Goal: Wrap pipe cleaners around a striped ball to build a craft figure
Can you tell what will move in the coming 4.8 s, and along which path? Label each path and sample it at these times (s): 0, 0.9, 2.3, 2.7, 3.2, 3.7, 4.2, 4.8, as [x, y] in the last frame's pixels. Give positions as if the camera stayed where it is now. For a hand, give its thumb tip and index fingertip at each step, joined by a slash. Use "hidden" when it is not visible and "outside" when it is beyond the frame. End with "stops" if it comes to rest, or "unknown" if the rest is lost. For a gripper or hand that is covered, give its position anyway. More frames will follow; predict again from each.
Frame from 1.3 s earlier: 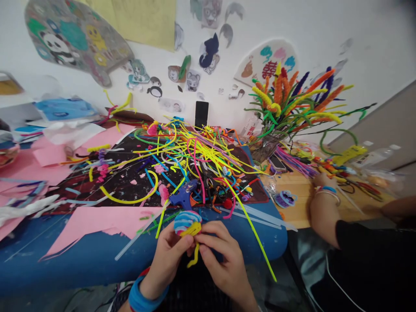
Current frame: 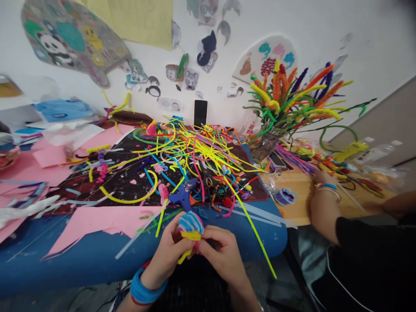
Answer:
blue striped ball with pink loops: [190, 224] [194, 225] [201, 219] [202, 216] [203, 216] [191, 221] [199, 223] [197, 219]
yellow pipe cleaner: [190, 239] [208, 241] [201, 229] [202, 225] [203, 243] [196, 243] [207, 253] [201, 248]
left hand: [199, 239]/[195, 224] [196, 235]/[195, 237] [199, 233]/[203, 241] [198, 233]/[197, 238] [207, 232]/[203, 230] [197, 227]/[185, 237] [202, 243]/[202, 244] [196, 231]/[203, 229]
right hand: [194, 239]/[190, 255] [210, 245]/[222, 259] [209, 220]/[209, 230] [211, 217]/[210, 228] [211, 220]/[210, 230] [201, 230]/[202, 239] [209, 223]/[209, 238] [208, 223]/[209, 235]

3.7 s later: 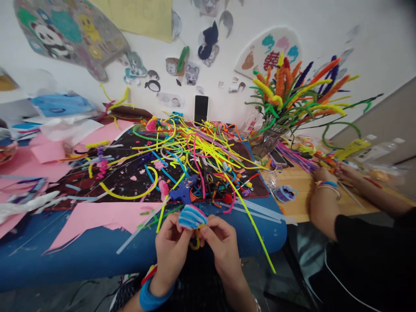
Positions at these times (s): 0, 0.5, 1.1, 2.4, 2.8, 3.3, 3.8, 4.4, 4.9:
blue striped ball with pink loops: [192, 218] [199, 219] [198, 215] [208, 213] [197, 216] [190, 219] [194, 228] [193, 226] [194, 216]
yellow pipe cleaner: [197, 239] [208, 249] [202, 243] [192, 225] [209, 249] [207, 241] [219, 256] [213, 258] [202, 249]
left hand: [198, 224]/[186, 233] [203, 239]/[203, 240] [197, 227]/[204, 225] [180, 223]/[180, 237] [204, 265]/[202, 279] [195, 248]/[202, 260] [187, 227]/[195, 220] [185, 227]/[191, 227] [187, 223]/[191, 227]
right hand: [202, 226]/[203, 235] [210, 220]/[210, 234] [209, 219]/[210, 231] [219, 219]/[217, 230] [206, 224]/[205, 225] [202, 228]/[198, 222] [203, 226]/[192, 231] [199, 236]/[197, 236] [197, 232]/[189, 232]

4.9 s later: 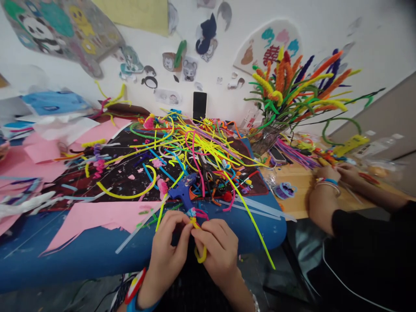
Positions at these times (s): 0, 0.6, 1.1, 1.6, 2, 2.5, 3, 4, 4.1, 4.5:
blue striped ball with pink loops: [194, 215] [197, 212] [194, 217] [189, 222] [194, 224] [198, 213] [202, 218] [203, 232] stops
yellow pipe cleaner: [202, 248] [195, 247] [194, 245] [191, 232] [198, 237] [203, 230] [204, 234] [207, 236] [207, 238] [209, 234]
left hand: [186, 221]/[190, 226] [190, 220]/[191, 223] [190, 233]/[186, 234] [184, 227]/[184, 240] [195, 237]/[196, 239] [193, 234]/[199, 238] [198, 240]/[200, 240] [198, 240]/[196, 249] [200, 242]/[198, 249] [196, 240]/[199, 244]
right hand: [197, 231]/[189, 231] [202, 228]/[191, 232] [197, 237]/[191, 241] [197, 235]/[191, 238] [198, 237]/[198, 247] [211, 227]/[205, 229] [215, 226]/[210, 232] [221, 241]/[222, 242] [223, 242]/[223, 244] [223, 225]/[225, 224]

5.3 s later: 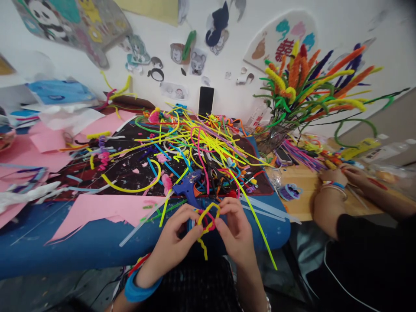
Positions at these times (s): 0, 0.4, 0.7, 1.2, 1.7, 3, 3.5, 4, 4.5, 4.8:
blue striped ball with pink loops: [202, 220] [192, 207] [188, 206] [186, 211] [187, 219] [196, 221] [198, 221] [202, 235] [208, 240] [208, 242]
yellow pipe cleaner: [207, 217] [199, 220] [194, 218] [200, 218] [201, 225] [196, 218] [202, 223] [210, 239] [225, 238] [223, 231]
left hand: [201, 224]/[201, 228] [191, 214]/[191, 218] [188, 216]/[189, 218] [190, 222]/[194, 221] [193, 231]/[201, 234] [192, 229]/[199, 240] [196, 234]/[208, 232] [202, 244]/[209, 250] [210, 252]/[205, 263] [208, 243]/[204, 256]
right hand: [218, 219]/[220, 218] [203, 230]/[197, 233] [202, 235]/[200, 221] [209, 231]/[201, 229] [217, 233]/[219, 242] [211, 238]/[204, 241] [212, 231]/[209, 237] [214, 237]/[210, 240] [235, 220]/[231, 222] [232, 208]/[227, 215]

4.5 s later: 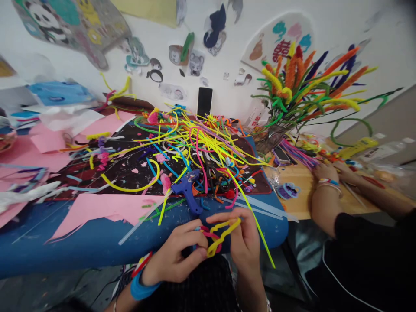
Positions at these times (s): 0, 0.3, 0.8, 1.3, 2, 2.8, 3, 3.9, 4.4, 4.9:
blue striped ball with pink loops: [205, 237] [205, 239] [206, 252] [196, 233] [200, 231] [191, 227] [188, 222] [183, 219] [175, 210] [181, 229]
yellow pipe cleaner: [222, 235] [220, 229] [231, 247] [225, 235] [222, 235] [212, 232] [204, 223] [186, 234] [187, 253] [221, 224]
left hand: [207, 249]/[203, 259] [206, 240]/[202, 253] [209, 243]/[206, 261] [199, 242]/[198, 244] [203, 235]/[202, 239] [194, 224]/[191, 223] [190, 217]/[187, 218] [179, 216]/[175, 217] [171, 213]/[169, 213] [183, 230]/[183, 226]
right hand: [232, 218]/[228, 219] [229, 206]/[224, 213] [257, 229]/[232, 230] [234, 256]/[232, 237] [231, 241]/[225, 239] [216, 234]/[220, 236] [199, 238]/[195, 230] [189, 264]/[190, 262] [191, 294]/[179, 276] [242, 223]/[230, 231]

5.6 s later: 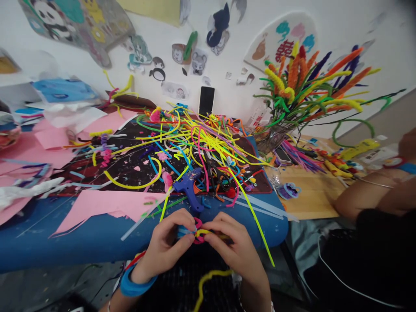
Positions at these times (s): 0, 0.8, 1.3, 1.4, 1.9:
blue striped ball with pink loops: [187, 231] [194, 217] [193, 220] [192, 223] [198, 221]
yellow pipe cleaner: [214, 236] [220, 232] [208, 223] [205, 225] [196, 217]
left hand: [192, 233]/[194, 233] [194, 222]/[204, 223] [190, 215]/[192, 221] [190, 217]/[191, 227] [193, 216]/[193, 210]
right hand: [204, 234]/[198, 230] [207, 227]/[199, 228] [201, 220]/[194, 223] [200, 223]/[194, 228] [206, 220]/[198, 220]

